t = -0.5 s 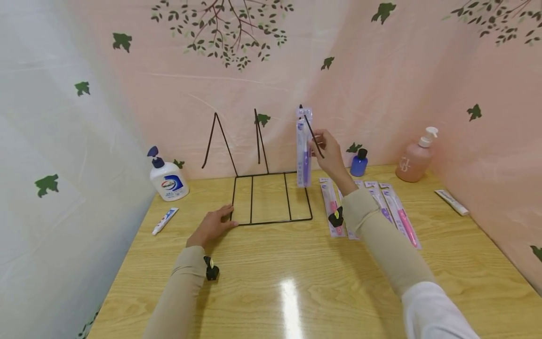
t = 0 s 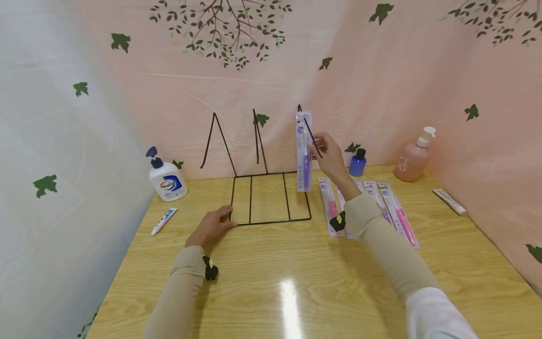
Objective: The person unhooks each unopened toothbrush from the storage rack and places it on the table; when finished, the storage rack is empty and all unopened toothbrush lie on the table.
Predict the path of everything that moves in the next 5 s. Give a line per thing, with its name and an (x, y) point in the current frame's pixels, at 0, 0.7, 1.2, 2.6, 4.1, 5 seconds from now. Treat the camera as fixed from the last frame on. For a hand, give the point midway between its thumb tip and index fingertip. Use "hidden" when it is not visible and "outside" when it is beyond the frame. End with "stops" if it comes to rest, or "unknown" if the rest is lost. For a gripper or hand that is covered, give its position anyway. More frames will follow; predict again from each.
packaged purple toothbrush: (304, 153) (307, 159) (311, 165) (321, 183) (350, 193) (420, 203)
right hand: (311, 141) (314, 147) (317, 154) (328, 172) (357, 181) (424, 186)

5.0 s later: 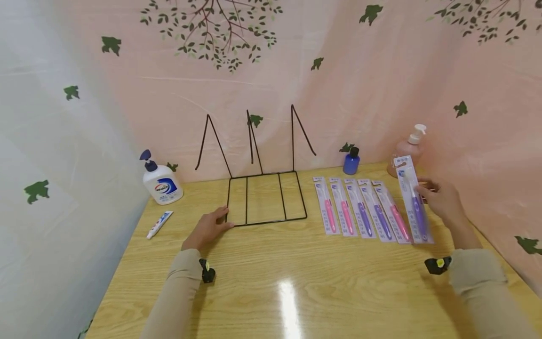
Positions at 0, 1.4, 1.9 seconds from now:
packaged purple toothbrush: (412, 200) (410, 213) (411, 213)
right hand: (416, 182) (411, 199) (414, 200)

